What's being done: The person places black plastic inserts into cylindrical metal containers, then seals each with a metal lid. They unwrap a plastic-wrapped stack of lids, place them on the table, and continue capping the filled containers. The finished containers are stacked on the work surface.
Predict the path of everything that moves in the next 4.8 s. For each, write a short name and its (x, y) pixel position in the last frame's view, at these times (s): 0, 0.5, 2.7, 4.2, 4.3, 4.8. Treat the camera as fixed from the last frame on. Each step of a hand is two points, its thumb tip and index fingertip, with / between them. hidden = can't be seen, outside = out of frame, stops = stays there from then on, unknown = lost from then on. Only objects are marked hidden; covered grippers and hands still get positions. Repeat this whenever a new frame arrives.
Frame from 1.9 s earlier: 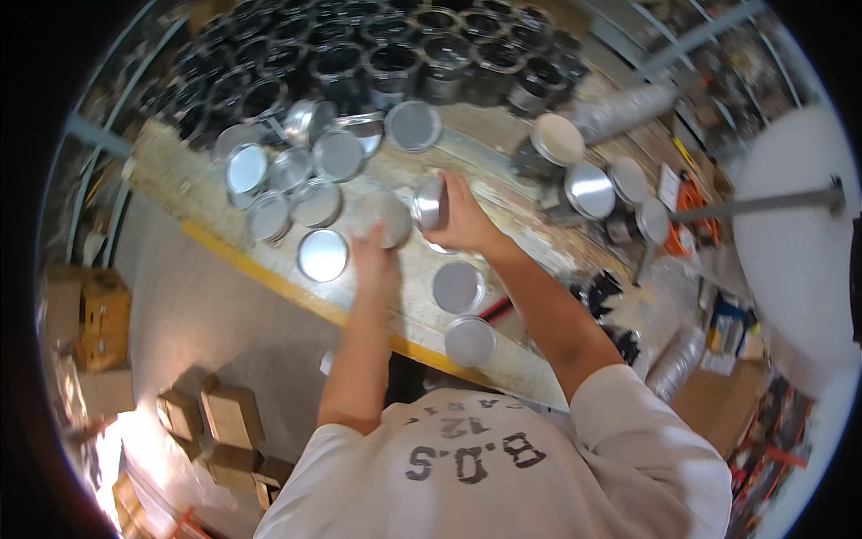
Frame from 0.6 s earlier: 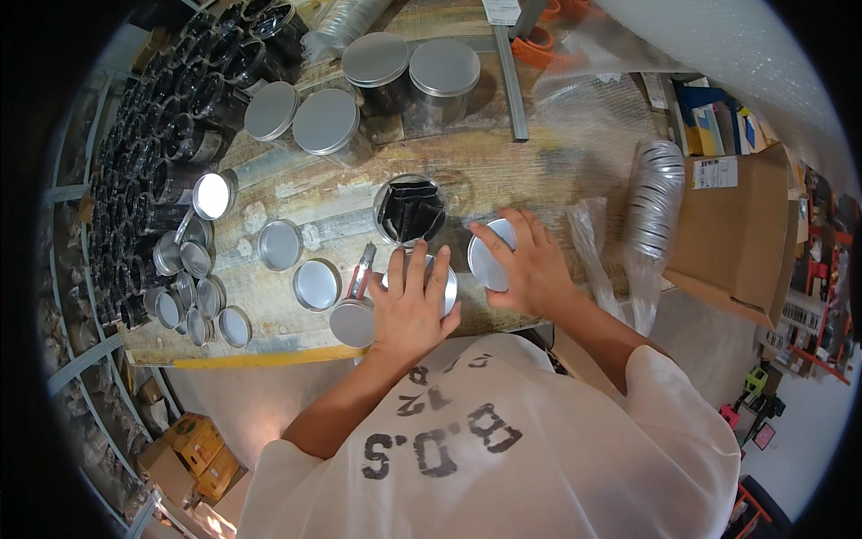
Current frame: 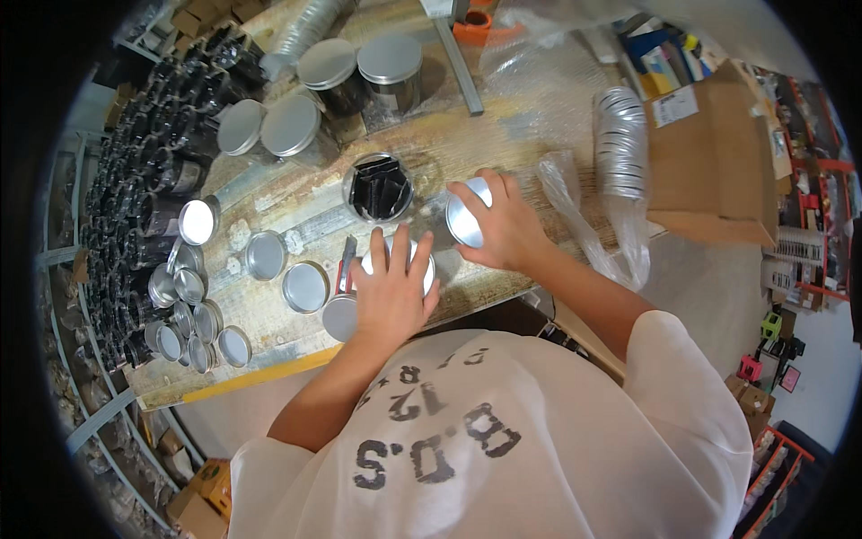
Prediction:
clear jar of black inserts: (471, 226) (431, 437) (435, 138) (430, 128) stops
clear jar of black inserts: (399, 275) (399, 275) (399, 275) (485, 269) (500, 259) (469, 183)
round silver metal lid: (471, 212) (530, 454) (436, 117) (432, 110) stops
round silver metal lid: (397, 268) hidden (409, 271) (539, 244) (551, 236) (476, 168)
left hand: (434, 288)/(425, 237) (318, 413)/(315, 287) (336, 249)/(347, 246) (423, 249)/(465, 249) (437, 233)/(475, 235) (345, 199)/(330, 195)
right hand: (469, 248)/(455, 190) (483, 483)/(538, 412) (439, 177)/(417, 109) (519, 267)/(518, 208) (532, 243)/(533, 199) (449, 216)/(441, 163)

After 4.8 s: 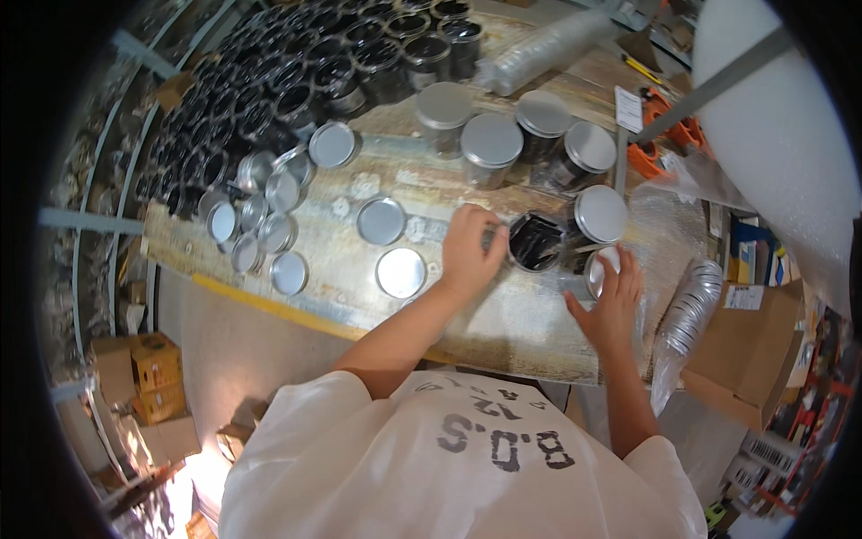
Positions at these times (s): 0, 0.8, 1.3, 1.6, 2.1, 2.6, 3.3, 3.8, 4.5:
clear jar of black inserts: (535, 243) (535, 243) (543, 254) (528, 251) (526, 244) (450, 352) (364, 412) (464, 329) (496, 267)
round silver metal lid: (400, 272) (435, 270) (551, 258) (533, 243) (531, 239) (510, 373) (378, 451) (515, 321) (558, 249)
left hand: (502, 230)/(493, 218) (389, 264)/(427, 233) (529, 229)/(546, 206) (516, 221)/(530, 214) (508, 221)/(522, 211) (427, 287)/(493, 308) (359, 317)/(443, 317) (423, 266)/(485, 290) (456, 246)/(503, 261)
right hand: (563, 294)/(587, 254) (400, 319)/(449, 257) (526, 288)/(556, 214) (513, 272)/(534, 206) (516, 270)/(537, 208) (437, 440)/(388, 361) (353, 531)/(287, 483) (474, 433)/(443, 327) (528, 311)/(524, 198)

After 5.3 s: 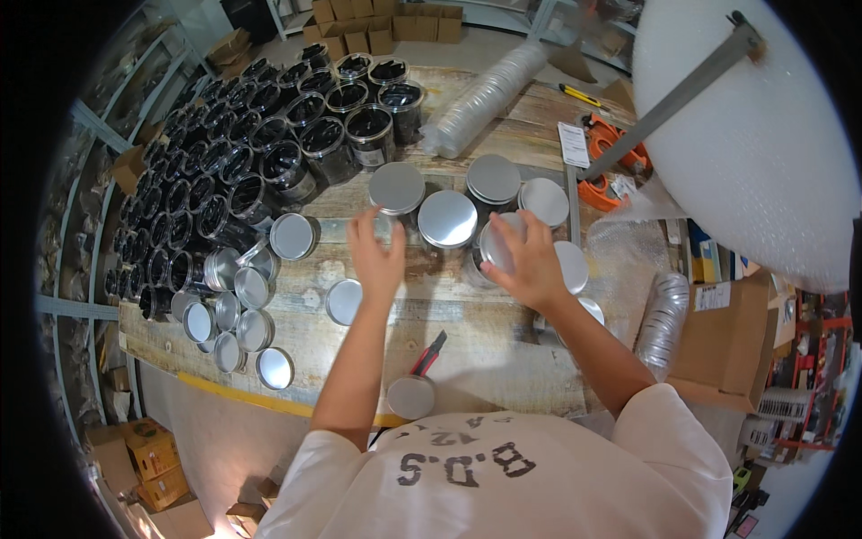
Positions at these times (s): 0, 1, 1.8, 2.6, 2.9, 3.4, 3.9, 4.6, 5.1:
lidded jar of black inserts: (397, 199) (397, 199) (418, 198) (381, 218) (395, 259) (568, 301) (560, 254) stops
lidded jar of black inserts: (447, 228) (420, 276) (464, 227) stops
lidded jar of black inserts: (490, 189) (490, 189) (490, 189) (490, 189) (490, 189) (447, 174) stops
round silver metal lid: (504, 241) (514, 255) stops
round silver metal lid: (411, 396) (411, 396) (411, 396) (411, 396) (411, 396) (412, 393) (414, 390) (373, 351) (248, 334)
red and black utility knife: (430, 354) (430, 354) (430, 354) (430, 354) (430, 354) (430, 354) (427, 357) (597, 329) (597, 329)
left hand: (399, 226)/(376, 204) (373, 286)/(401, 269) (386, 184)/(400, 183) (332, 232)/(358, 225) (357, 248)/(371, 242) (420, 189)/(427, 182) (424, 415)/(416, 377) (355, 348)/(361, 320) (260, 343)/(235, 318)
right hand: (486, 267)/(497, 218) (437, 261)/(431, 223) (424, 223)/(407, 169) (372, 214)/(393, 168) (430, 289)/(436, 222) (575, 333)/(613, 289) (446, 376)/(427, 355) (536, 350)/(535, 324) (308, 354)/(294, 300)

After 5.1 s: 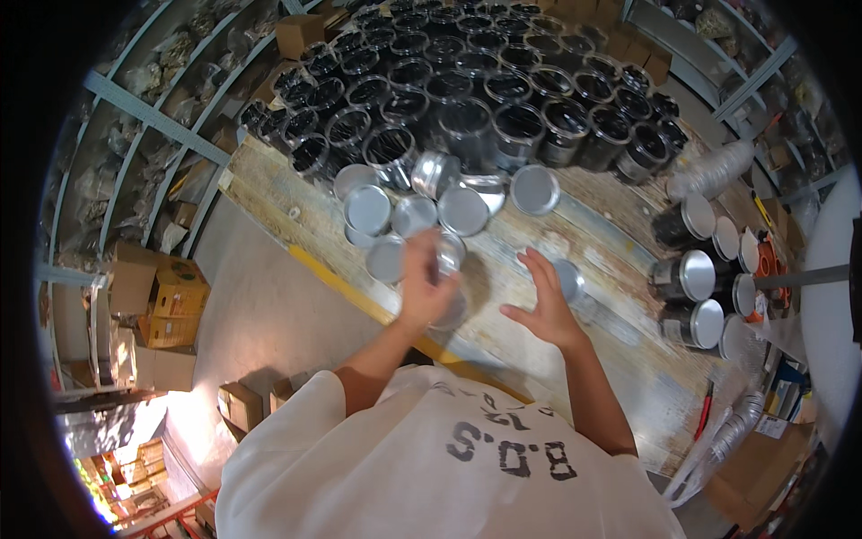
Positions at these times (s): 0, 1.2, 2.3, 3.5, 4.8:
round silver metal lid: (442, 259) (462, 110) (460, 127) (456, 126) (451, 122)
round silver metal lid: (535, 190) (542, 226) (542, 232) (513, 135) (519, 139)
left hand: (454, 276)/(436, 235) (466, 146)/(470, 91) (481, 147)/(489, 110) (504, 147)/(507, 129) (512, 255)/(542, 228)
right hand: (503, 313)/(521, 255) (519, 245)/(548, 216) (520, 249)/(559, 218) (490, 168)/(518, 121) (547, 297)/(569, 287)

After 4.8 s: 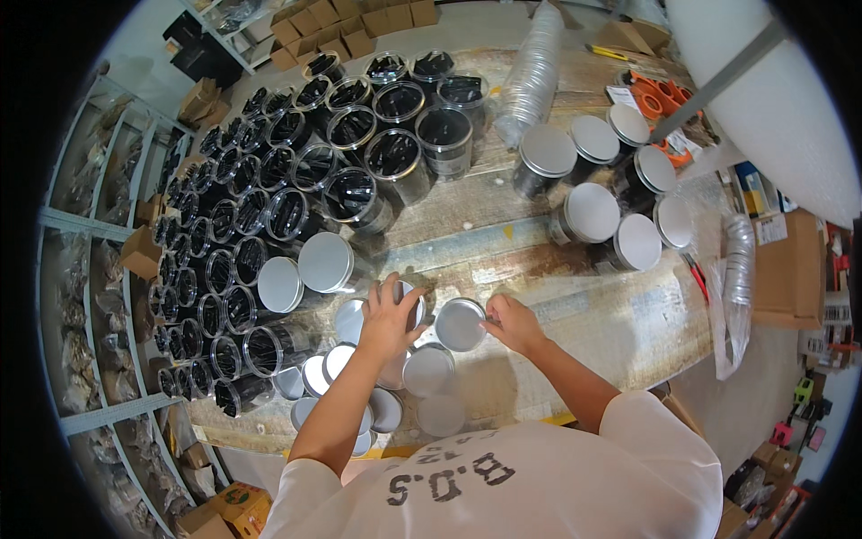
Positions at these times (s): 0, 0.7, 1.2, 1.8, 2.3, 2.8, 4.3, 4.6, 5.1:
round silver metal lid: (461, 325) (467, 373) (423, 209) (387, 157) (395, 179) (391, 185) stops
round silver metal lid: (401, 307) (437, 385) (320, 245) (359, 196) (364, 206) (335, 207) stops
round silver metal lid: (353, 322) (353, 322) (353, 322) (353, 322) (353, 322) (353, 333) (260, 399) (254, 386) (234, 385)
round silver metal lid: hidden (399, 301) (399, 301) (399, 301) (399, 301) (394, 310) (274, 351) (275, 342) (267, 352)
left hand: (421, 331)/(422, 289) (430, 382)/(459, 368) (318, 238)/(291, 209) (374, 219)/(359, 169) (381, 224)/(371, 181) (342, 302)/(337, 290) (264, 403)/(242, 382) (256, 389)/(243, 377) (243, 381)/(231, 372)
right hand: (479, 332)/(490, 306) (468, 394)/(458, 367) (435, 270)/(411, 188) (391, 191)/(371, 138) (397, 212)/(381, 154) (414, 320)/(389, 276) (288, 367)/(261, 329) (284, 363)/(255, 325) (258, 376)/(243, 345)

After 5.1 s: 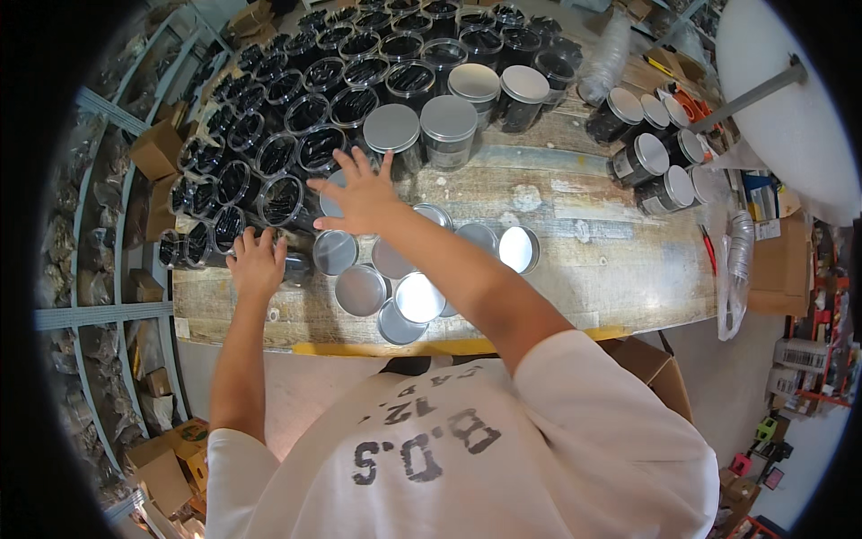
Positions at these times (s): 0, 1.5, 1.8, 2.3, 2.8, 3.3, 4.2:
round silver metal lid: (261, 253) (273, 267) stops
round silver metal lid: hidden (200, 245) (205, 238) (213, 246) (208, 251) (199, 255) (193, 271)
round silver metal lid: hidden (255, 222) (254, 226) (261, 246) (243, 247) (226, 250) (224, 261)
left hand: (281, 243)/(267, 232) (229, 243)/(204, 229) (233, 242)/(220, 217) (236, 246)/(234, 226) (225, 238)/(226, 232) (209, 245)/(207, 229) (380, 310)/(374, 263)
right hand: (321, 222)/(319, 182) (262, 248)/(253, 201) (251, 255)/(237, 208) (257, 275)/(244, 223) (236, 275)/(232, 236) (212, 284)/(210, 239) (407, 244)/(442, 190)

